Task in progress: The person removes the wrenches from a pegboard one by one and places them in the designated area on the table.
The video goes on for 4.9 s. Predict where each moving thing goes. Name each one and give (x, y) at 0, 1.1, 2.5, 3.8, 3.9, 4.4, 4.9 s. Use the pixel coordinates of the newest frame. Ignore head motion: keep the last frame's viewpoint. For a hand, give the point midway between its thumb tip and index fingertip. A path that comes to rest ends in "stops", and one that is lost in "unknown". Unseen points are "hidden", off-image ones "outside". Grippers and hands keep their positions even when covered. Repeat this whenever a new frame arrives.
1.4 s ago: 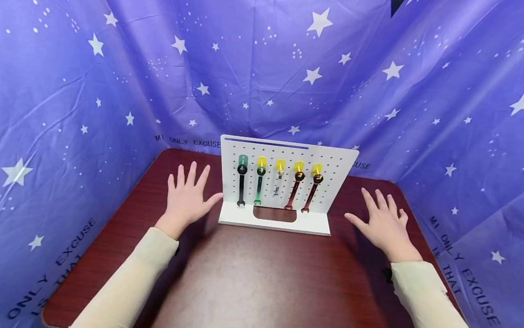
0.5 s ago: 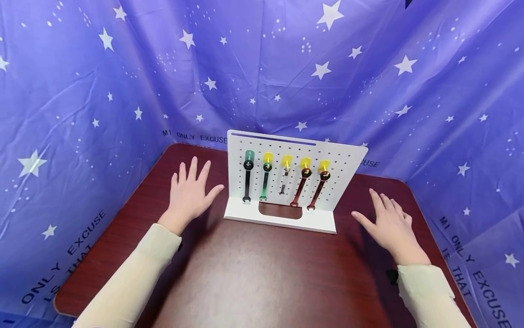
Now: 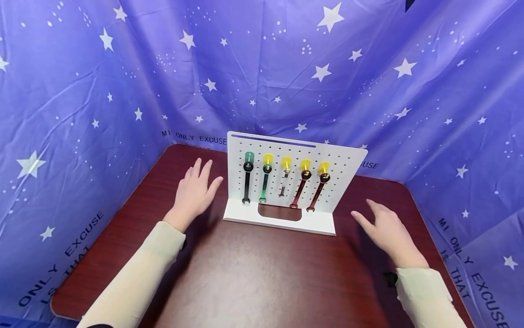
left hand: (218, 169) (230, 161) (236, 162) stops
right hand: (366, 206) (355, 210) (343, 203) (327, 191) (326, 191) (323, 194) (323, 195)

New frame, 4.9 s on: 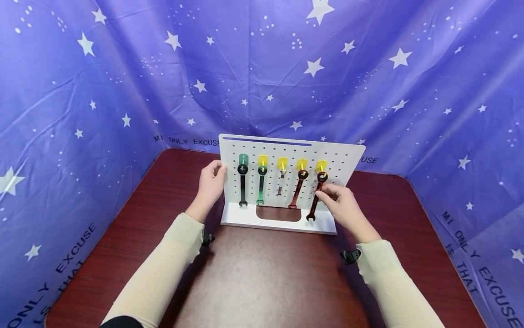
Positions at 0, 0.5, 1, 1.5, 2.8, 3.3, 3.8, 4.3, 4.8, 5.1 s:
red combination wrench: (317, 197) (318, 201) (319, 204) (321, 205) (324, 205) (329, 209) (332, 216) (342, 221) (345, 226) (346, 228)
right hand: (321, 194) (323, 195) (322, 197) (323, 199) (327, 199) (332, 204) (336, 209) (344, 214) (347, 218) (349, 221)

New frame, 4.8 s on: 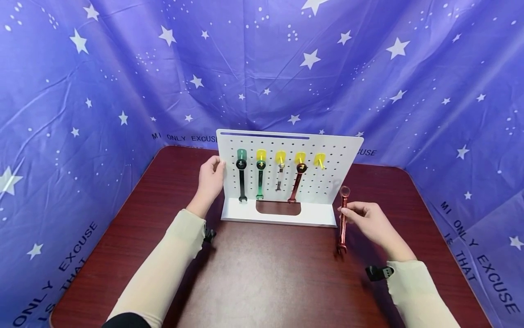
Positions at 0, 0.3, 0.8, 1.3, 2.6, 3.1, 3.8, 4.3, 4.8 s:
red combination wrench: (344, 219) (346, 221) (348, 226) (350, 232) (353, 240) (353, 244) stops
right hand: (346, 211) (348, 214) (349, 218) (352, 224) (354, 233) (354, 237) (354, 241) stops

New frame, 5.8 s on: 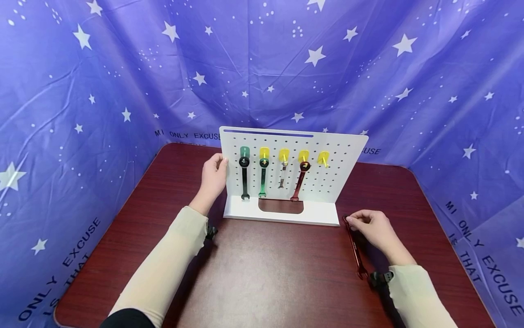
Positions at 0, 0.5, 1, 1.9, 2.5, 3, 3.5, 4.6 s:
right hand: (353, 220) (348, 219) (344, 216) (333, 210) (328, 206) (325, 202) (321, 198) (311, 186)

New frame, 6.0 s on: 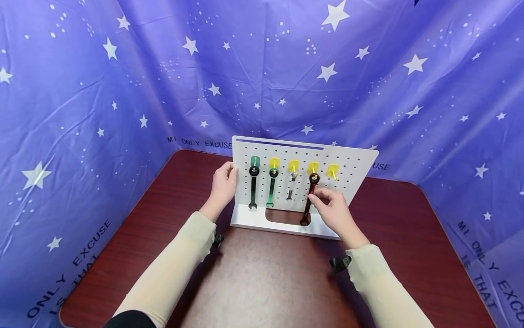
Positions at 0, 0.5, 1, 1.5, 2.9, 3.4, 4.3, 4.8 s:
red combination wrench: (309, 200) (310, 203) (310, 205) (313, 206) (312, 205) (316, 206) (323, 213) (327, 217)
right hand: (314, 197) (314, 198) (315, 199) (315, 201) (315, 200) (319, 201) (327, 208) (332, 212)

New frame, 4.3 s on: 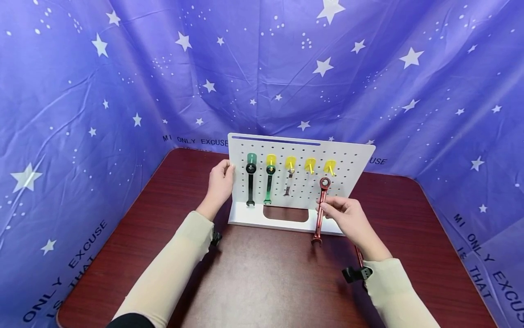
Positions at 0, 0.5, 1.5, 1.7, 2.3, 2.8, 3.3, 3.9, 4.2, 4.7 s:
red combination wrench: (321, 210) (325, 214) (337, 223) (338, 224) (344, 229) (350, 234) (355, 239) (361, 243) (364, 246) (368, 250)
right hand: (325, 205) (329, 208) (341, 216) (343, 217) (349, 220) (354, 224) (359, 228) (366, 232) (368, 235) (370, 238)

